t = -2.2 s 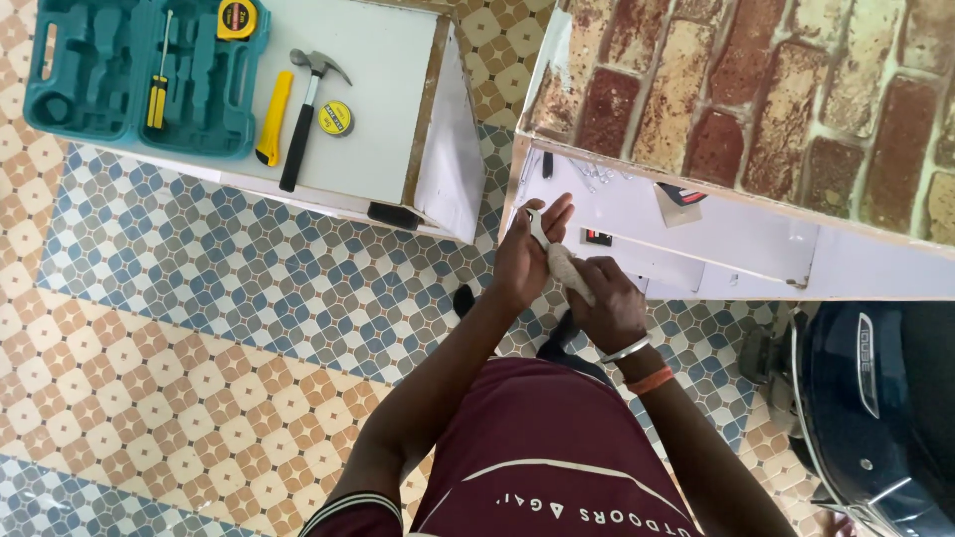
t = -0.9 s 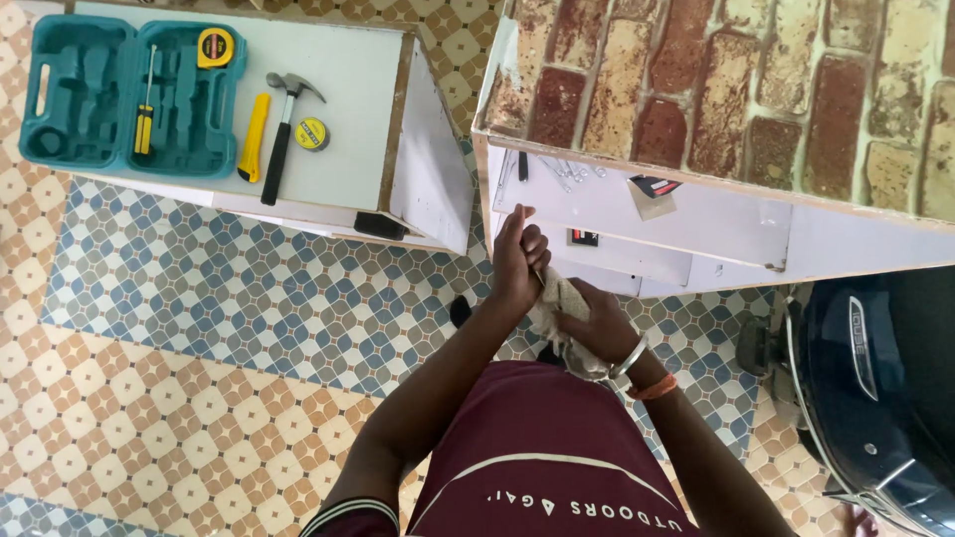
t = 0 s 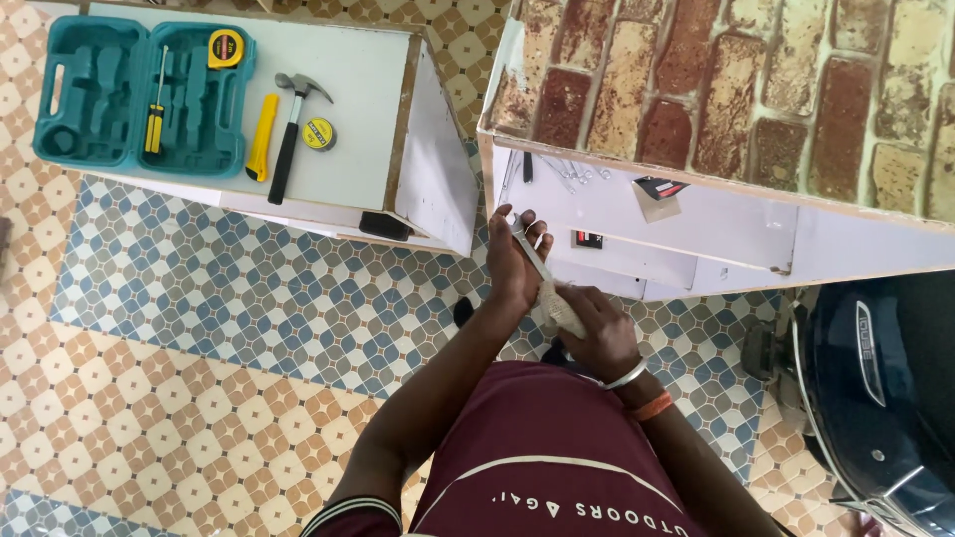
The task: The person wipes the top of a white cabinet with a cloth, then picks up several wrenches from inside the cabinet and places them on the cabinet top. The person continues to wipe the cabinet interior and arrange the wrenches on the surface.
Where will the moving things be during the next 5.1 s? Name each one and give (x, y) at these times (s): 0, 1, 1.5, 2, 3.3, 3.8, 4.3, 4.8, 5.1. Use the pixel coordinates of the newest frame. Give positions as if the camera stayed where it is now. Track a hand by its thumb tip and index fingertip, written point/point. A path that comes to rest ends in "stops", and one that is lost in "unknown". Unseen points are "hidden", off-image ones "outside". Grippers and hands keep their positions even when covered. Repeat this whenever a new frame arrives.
off-white cloth: (561, 310) (581, 314) (600, 268) (617, 331) (823, 186) (745, 137) (761, 125) (821, 134) (920, 170)
large silver wrench: (539, 267) (539, 265) (566, 255) (581, 277) (784, 129) (736, 102) (760, 96) (760, 120) (776, 135)
left hand: (495, 215)/(513, 208) (500, 207)/(524, 207) (549, 209)/(573, 206) (548, 207)/(565, 215) (728, 257)/(744, 261) (628, 246)/(644, 251) (603, 244)/(618, 250) (595, 243)/(609, 249) (585, 232)/(595, 239)
right hand: (558, 323)/(561, 286) (571, 326)/(563, 307) (587, 287)/(608, 257) (614, 343)/(626, 307) (823, 202)/(849, 173) (748, 153)/(770, 125) (757, 147)/(785, 126) (813, 153)/(835, 136) (890, 195)/(923, 167)

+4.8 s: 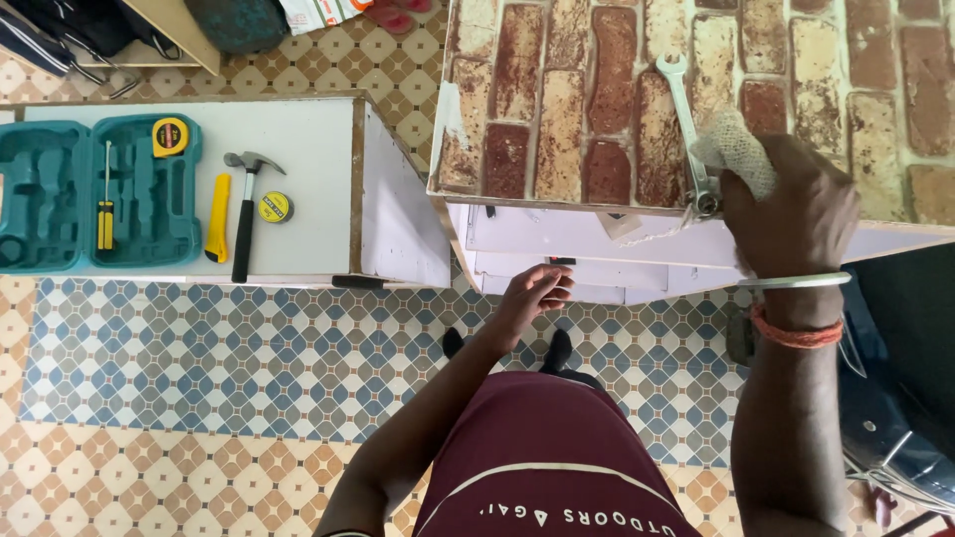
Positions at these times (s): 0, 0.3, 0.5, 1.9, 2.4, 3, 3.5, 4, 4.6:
off-white cloth: (736, 152) (820, 188) (712, 272) hidden (578, 257) (559, 317) (555, 325) (530, 314) (554, 356)
medium-large silver wrench: hidden hidden hidden hidden hidden (529, 283) hidden hidden (532, 326)
left hand: (554, 273)/(570, 274) (546, 260)/(558, 263) (536, 249)/(545, 250) (523, 246)/(519, 243) (529, 245)/(528, 236) (505, 254)/(506, 243) (538, 312)/(556, 288) (516, 294)/(545, 275) (525, 282)/(538, 295)
right hand: (732, 170)/(748, 153) (798, 213)/(821, 186) (703, 278)/(716, 254) (550, 227)/(564, 221) (547, 231)/(560, 232) (552, 327)/(560, 306) (551, 339)/(564, 326) (526, 328)/(545, 294) (544, 360)/(543, 342)

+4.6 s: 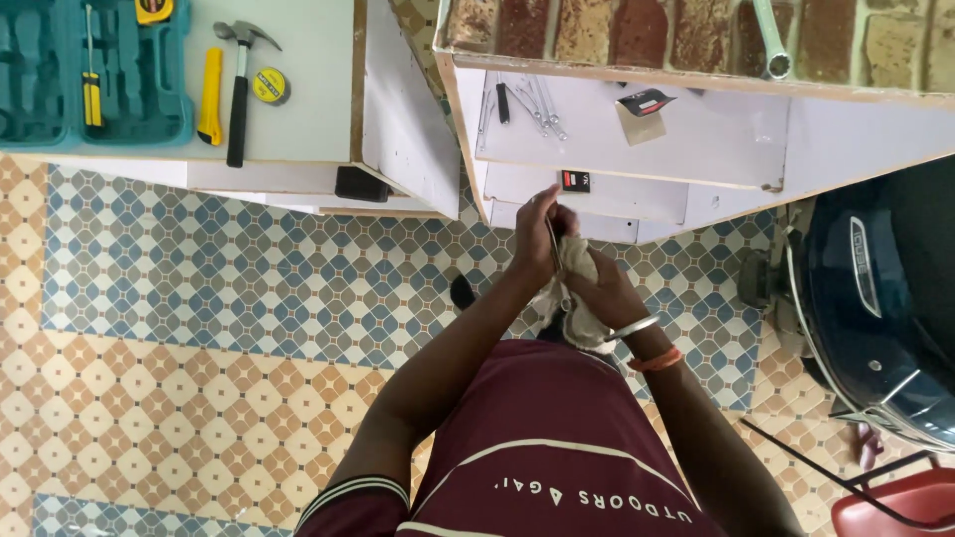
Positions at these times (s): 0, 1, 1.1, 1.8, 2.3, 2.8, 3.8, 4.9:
off-white cloth: (576, 273) (905, 174) (921, 107) (820, 175) (578, 127) (571, 141) (596, 253) (638, 264)
medium-large silver wrench: (554, 246) (886, 88) (879, 49) outside stops
medium silver wrench: hidden hidden hidden hidden hidden hidden (588, 225) (615, 234)
left hand: (551, 189)/(564, 205) (703, 195)/(721, 196) (686, 210)/(701, 212) (575, 202)/(577, 205) (559, 186)/(562, 186) (546, 176)/(547, 169) (565, 220)/(599, 201) (600, 209)/(639, 222)
right hand: (565, 276)/(565, 259) (876, 187)/(876, 177) (897, 124)/(905, 106) (794, 185)/(815, 177) (564, 131)/(584, 122) (556, 146)/(580, 138) (594, 265)/(602, 235) (627, 271)/(638, 250)

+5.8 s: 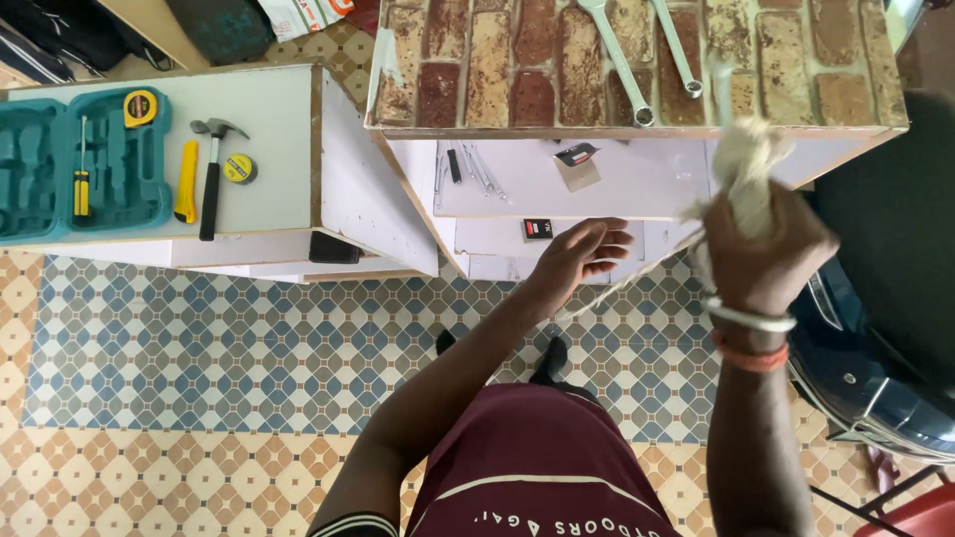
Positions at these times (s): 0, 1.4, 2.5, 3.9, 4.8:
off-white cloth: (745, 173) hidden (531, 247) (562, 341) (785, 134)
medium silver wrench: (724, 107) (746, 48) stops
small silver wrench: hidden hidden hidden (536, 288) (775, 68)
left hand: (598, 227)/(624, 227) (479, 212)/(482, 206) (519, 245)/(545, 230) (507, 238)/(523, 272) (638, 236)/(657, 242)
right hand: (732, 193)/(744, 185) (488, 188)/(515, 199) (522, 269)/(531, 252) (544, 334)/(546, 322) (782, 142)/(789, 128)

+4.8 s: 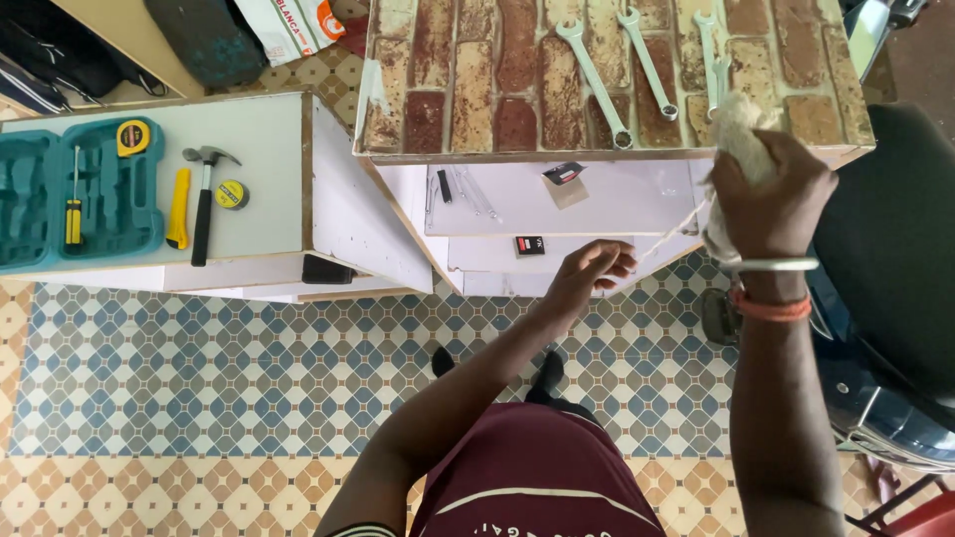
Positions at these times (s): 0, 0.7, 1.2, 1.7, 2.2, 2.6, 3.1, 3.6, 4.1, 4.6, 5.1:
off-white cloth: (739, 146) (702, 96) (563, 233) (528, 241) (492, 234) (510, 291) (532, 279) (534, 299) (552, 335) (557, 349) (582, 235)
small silver wrench: (722, 87) (662, 86) stops
slim silver wrench: hidden hidden hidden hidden hidden (497, 265) (508, 269) (519, 273) (532, 277) (527, 300) (558, 120)
left hand: (610, 247)/(630, 251) (580, 265)/(591, 269) (519, 233)/(525, 233) (469, 232)/(472, 228) (472, 231)/(479, 229) (491, 245)/(494, 231) (509, 257)/(535, 239) (510, 264)/(529, 253) (513, 256)/(542, 258) (493, 241)/(514, 242) (560, 199)/(555, 169)
right hand: (736, 154)/(742, 140) (708, 121)/(719, 99) (554, 235)/(562, 228) (482, 221)/(490, 216) (482, 237)/(498, 232) (499, 311)/(511, 290) (528, 298)/(532, 275) (528, 322)/(534, 300) (540, 303)/(538, 306) (544, 343)/(549, 339) (587, 180)/(576, 188)

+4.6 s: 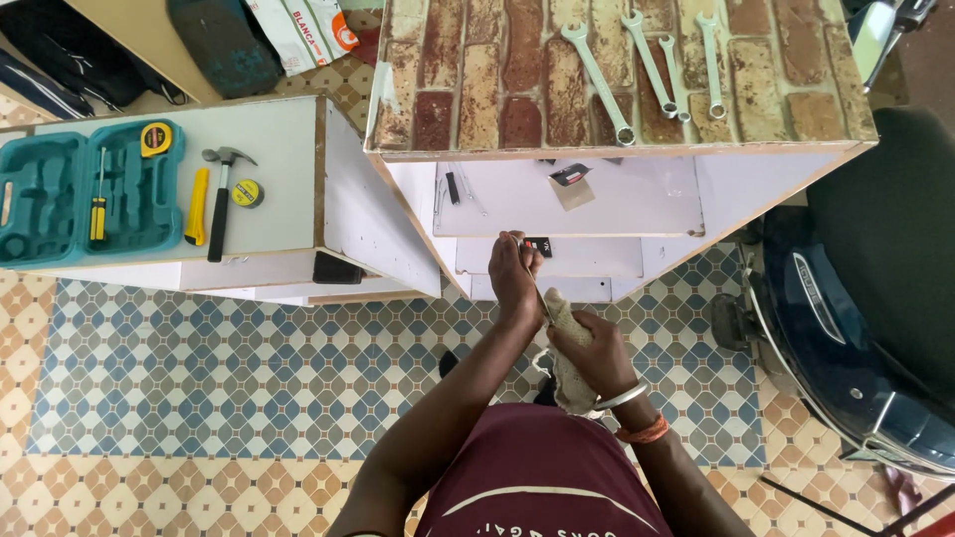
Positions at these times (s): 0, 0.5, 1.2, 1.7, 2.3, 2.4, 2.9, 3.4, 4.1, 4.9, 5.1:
off-white cloth: (567, 340) (594, 224) (562, 233) (493, 208) (518, 232) (521, 233) (477, 213) (533, 292) (545, 278) (554, 304) (535, 292)
slim silver wrench: (537, 294) (572, 115) (541, 74) stops
small thin silver wrench: hidden hidden hidden hidden hidden hidden hidden (509, 278) (519, 277) (534, 276) hidden
left hand: (506, 233)/(526, 235) (573, 189)/(568, 161) (547, 208)/(557, 205) (464, 228)/(461, 219) (460, 228)/(462, 220) (460, 228)/(463, 221) (456, 218)/(464, 216) (496, 248)/(511, 234) (528, 256)/(564, 258) (525, 254)/(548, 255) (522, 257)/(544, 253)
right hand: (555, 334)/(560, 330) (600, 169)/(589, 178) (568, 210)/(562, 214) (480, 213)/(500, 202) (465, 214)/(475, 218) (469, 215)/(480, 221) (470, 216)/(486, 211) (522, 295)/(527, 284) (538, 285)/(546, 264) (542, 304)/(553, 282) (531, 299)/(535, 271)

